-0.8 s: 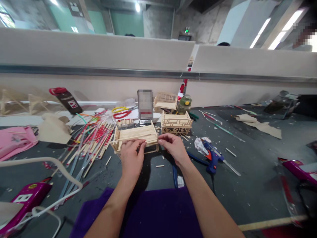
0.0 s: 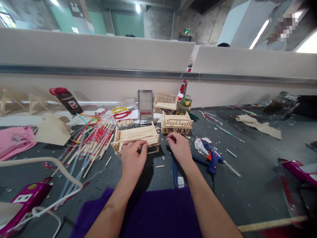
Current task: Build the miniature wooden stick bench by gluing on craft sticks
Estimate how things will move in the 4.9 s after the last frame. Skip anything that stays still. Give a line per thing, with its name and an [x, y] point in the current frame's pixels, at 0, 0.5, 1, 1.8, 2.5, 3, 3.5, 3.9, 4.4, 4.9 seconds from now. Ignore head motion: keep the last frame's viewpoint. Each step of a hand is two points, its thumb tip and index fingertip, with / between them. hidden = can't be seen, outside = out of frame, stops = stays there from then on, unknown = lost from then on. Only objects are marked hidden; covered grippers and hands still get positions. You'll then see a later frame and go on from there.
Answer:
short wooden stick: [153, 144] [153, 145] [148, 161] stops
short wooden stick: hidden hidden hidden hidden [166, 138] [171, 131] [167, 140] [155, 148] [153, 145] [153, 145]
left hand: [145, 144]/[146, 144] [145, 144]/[146, 144] [147, 148]/[149, 150] [150, 157]/[153, 157] [148, 148]/[149, 150] [148, 146]/[149, 145] [149, 147]/[151, 144] [151, 148]/[153, 147] [146, 143]/[148, 145] [148, 143]/[150, 144]
right hand: [168, 139]/[166, 139] [179, 139]/[182, 142] [180, 139]/[180, 139] [165, 141]/[165, 143] [169, 140]/[170, 141] [175, 135]/[173, 136] [172, 142]/[172, 144] [159, 147]/[161, 149] [159, 142]/[158, 141] [159, 142]/[158, 141]

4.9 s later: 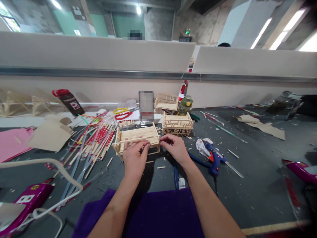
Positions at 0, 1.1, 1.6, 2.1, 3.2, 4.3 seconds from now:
short wooden stick: [155, 145] [155, 145] [155, 145] [154, 145] [155, 145] [156, 159]
right hand: [161, 143]/[159, 142] [161, 143]/[159, 142] [161, 142]/[160, 143] [161, 142]/[160, 142] [164, 141]/[162, 141] [165, 163]/[164, 167]

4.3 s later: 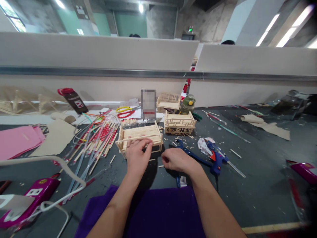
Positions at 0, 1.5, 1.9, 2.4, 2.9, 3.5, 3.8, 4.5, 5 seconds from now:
short wooden stick: [162, 166] [160, 144] [159, 144] stops
left hand: [150, 143]/[153, 145] [157, 147]/[158, 147] [155, 144]/[157, 146] [152, 142]/[154, 144] stops
right hand: [166, 161]/[165, 165] [161, 138]/[165, 142] [160, 138]/[163, 142] [164, 139]/[162, 136] [162, 140]/[161, 138] stops

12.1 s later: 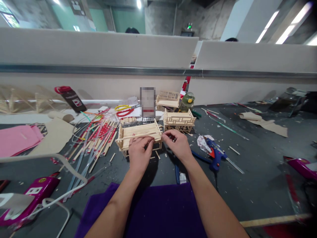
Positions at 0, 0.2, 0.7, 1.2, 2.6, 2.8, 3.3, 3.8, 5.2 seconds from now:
left hand: [153, 140]/[156, 142] [153, 140]/[155, 142] [153, 140]/[155, 142] [153, 140]/[155, 141] [152, 140]/[155, 141] [152, 140]/[155, 140] [152, 140]/[155, 141] [151, 142]/[154, 141] [109, 157]/[112, 156]
right hand: [164, 136]/[162, 137] [169, 133]/[165, 135] [168, 133]/[170, 138] [167, 136]/[164, 136] [163, 137]/[161, 137] [160, 141]/[155, 138] stops

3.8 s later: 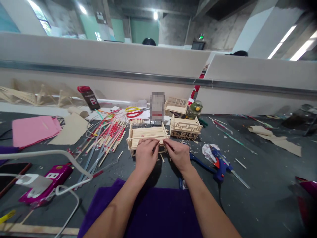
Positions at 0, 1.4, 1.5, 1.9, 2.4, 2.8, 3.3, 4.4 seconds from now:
left hand: [159, 144]/[161, 144] [119, 154]/[121, 153] [120, 155]/[125, 150] [135, 154]/[141, 149] [132, 150]/[137, 146] [131, 150]/[135, 145] stops

